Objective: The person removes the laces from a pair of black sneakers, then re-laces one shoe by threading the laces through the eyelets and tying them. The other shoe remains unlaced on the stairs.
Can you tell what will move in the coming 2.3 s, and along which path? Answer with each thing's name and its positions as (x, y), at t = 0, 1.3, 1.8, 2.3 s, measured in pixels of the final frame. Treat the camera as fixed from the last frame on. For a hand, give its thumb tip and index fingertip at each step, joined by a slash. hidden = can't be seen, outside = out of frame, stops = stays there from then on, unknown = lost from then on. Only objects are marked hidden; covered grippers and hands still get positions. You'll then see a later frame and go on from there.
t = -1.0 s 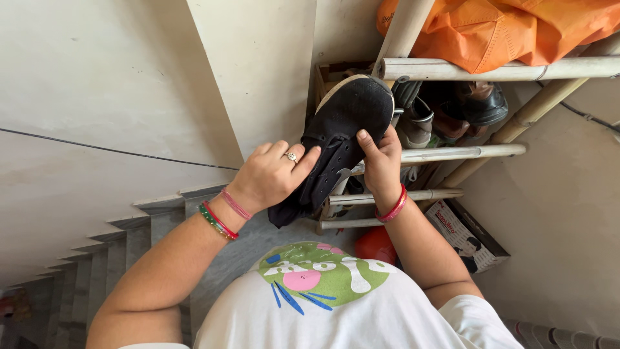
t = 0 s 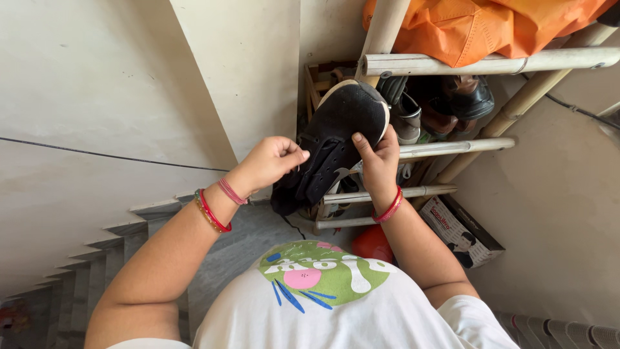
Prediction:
black sneaker: (332, 143) (328, 156) (328, 153) (328, 149)
left hand: (304, 155)/(301, 162) (300, 171)/(302, 165) (295, 180)/(290, 167) (297, 167)/(295, 170)

